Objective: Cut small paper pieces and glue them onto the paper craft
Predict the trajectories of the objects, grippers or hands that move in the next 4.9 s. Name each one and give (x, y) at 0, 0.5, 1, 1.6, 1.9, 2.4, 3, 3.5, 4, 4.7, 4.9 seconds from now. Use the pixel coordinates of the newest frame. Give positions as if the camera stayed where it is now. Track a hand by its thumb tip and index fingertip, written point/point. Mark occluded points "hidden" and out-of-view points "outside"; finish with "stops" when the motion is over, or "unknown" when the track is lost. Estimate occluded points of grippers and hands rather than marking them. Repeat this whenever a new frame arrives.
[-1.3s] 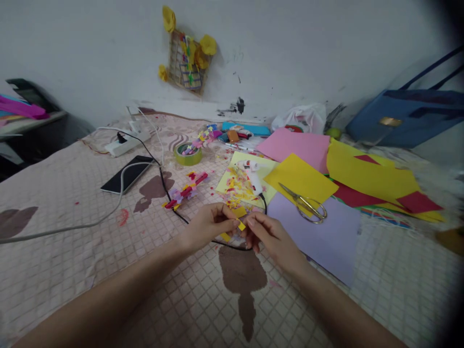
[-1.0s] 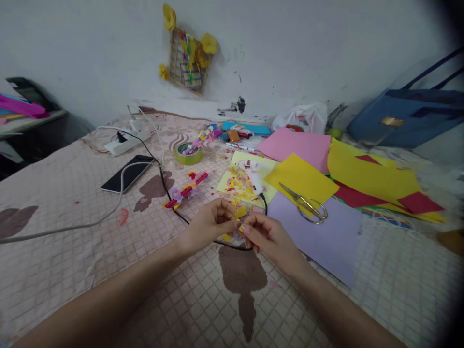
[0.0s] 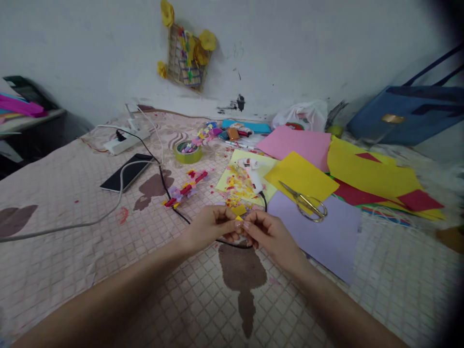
small yellow paper piece: (239, 219) (241, 220) (240, 222) (240, 222) (239, 220) (241, 220) (239, 220) (240, 220) (239, 222) (232, 211) (230, 207)
left hand: (246, 225)/(238, 227) (244, 222)/(238, 226) (246, 225)/(239, 228) (245, 224)/(239, 228) (245, 224)/(240, 230) (244, 220)/(238, 228) (244, 221)/(238, 229) (242, 217)/(234, 226) (241, 219)/(233, 225) (233, 206)/(227, 214) (231, 204)/(225, 212)
right hand: (242, 222)/(246, 231) (244, 222)/(245, 230) (243, 224)/(245, 231) (244, 219)/(245, 231) (243, 221)/(245, 232) (241, 223)/(244, 233) (243, 220)/(244, 231) (248, 213)/(248, 226) (245, 219)/(248, 227) unknown

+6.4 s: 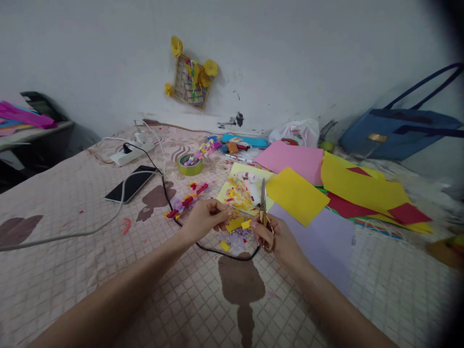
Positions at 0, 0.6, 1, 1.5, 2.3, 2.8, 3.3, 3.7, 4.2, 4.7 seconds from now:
gold-handled scissors: (263, 217) (262, 219) (261, 218) (262, 219) (258, 222) (261, 221) (255, 226) (250, 233) (263, 227) (262, 227)
small yellow paper piece: (246, 224) (245, 227) (243, 228) (243, 229) (242, 236) (243, 234) (235, 212) (233, 209) (245, 237) (245, 242)
left hand: (234, 212)/(229, 218) (234, 218)/(234, 200) (245, 228)/(239, 237) (246, 230)/(239, 237) (247, 231)/(240, 240) (245, 230)/(239, 239) (236, 214)/(231, 220) (234, 211)/(233, 216) (249, 233)/(243, 242) (251, 240)/(243, 244)
right hand: (251, 222)/(253, 228) (248, 226)/(252, 231) (249, 224)/(252, 237) (249, 224)/(252, 236) (245, 228)/(251, 239) (247, 225)/(253, 238) (254, 230)/(249, 249) (249, 236)/(255, 256) (249, 234)/(255, 246) (249, 233)/(252, 244)

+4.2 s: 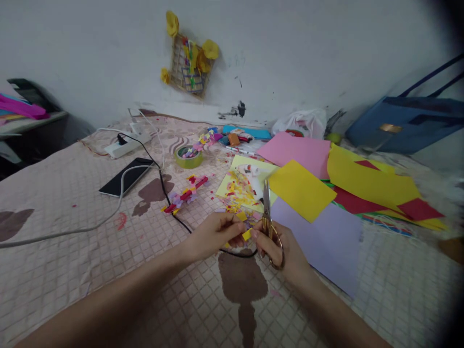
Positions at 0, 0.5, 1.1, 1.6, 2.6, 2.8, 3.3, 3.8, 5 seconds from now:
small yellow paper piece: (246, 234) (247, 239) (247, 233) (247, 232) (245, 231) (246, 232) (245, 231) (240, 217) (241, 214)
left hand: (251, 230)/(245, 239) (253, 238)/(245, 241) (253, 237)/(244, 242) (252, 234)/(244, 241) (248, 228)/(240, 236) (248, 231)/(241, 238) (249, 229)/(242, 238) (241, 215)/(235, 223) (243, 216)/(238, 222)

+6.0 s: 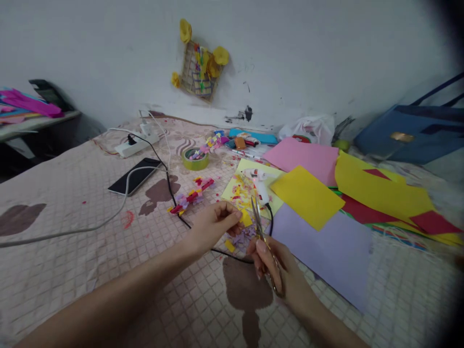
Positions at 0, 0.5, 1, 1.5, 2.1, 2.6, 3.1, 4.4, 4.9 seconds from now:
gold-handled scissors: (261, 237) (255, 240) (255, 241) (254, 240) (254, 239) (254, 240) (254, 241) (271, 231) (257, 238)
right hand: (256, 241)/(259, 263) (250, 245)/(258, 267) (248, 246)/(254, 267) (249, 245)/(255, 267) (248, 245)/(253, 265) (249, 245)/(252, 267) (249, 247)/(252, 268) (257, 237)/(261, 254) (248, 246)/(261, 264)

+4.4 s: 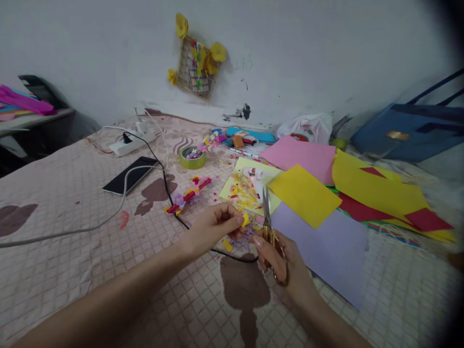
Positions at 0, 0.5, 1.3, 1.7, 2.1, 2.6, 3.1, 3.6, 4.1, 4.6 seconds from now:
gold-handled scissors: (268, 230) (254, 238) (253, 238) (253, 237) (260, 234) (270, 229) (270, 229) (268, 227) (266, 231) (254, 237)
small yellow paper piece: (245, 220) (239, 209) (239, 209) (239, 209) (241, 210) (252, 229) (252, 230) (250, 240) (246, 223) (240, 208)
left hand: (247, 219)/(241, 224) (241, 210)/(237, 216) (240, 210)/(237, 215) (240, 210)/(237, 215) (241, 212)/(238, 218) (252, 229)/(249, 234) (252, 234)/(251, 234) (255, 238)/(248, 243) (247, 221)/(241, 228) (241, 210)/(236, 215)
right hand: (254, 236)/(259, 253) (245, 246)/(258, 264) (245, 246)/(253, 264) (246, 246)/(253, 264) (253, 237)/(255, 257) (254, 236)/(256, 250) (258, 233)/(266, 256) (254, 235)/(257, 248) (260, 231)/(256, 253) (247, 245)/(257, 265)

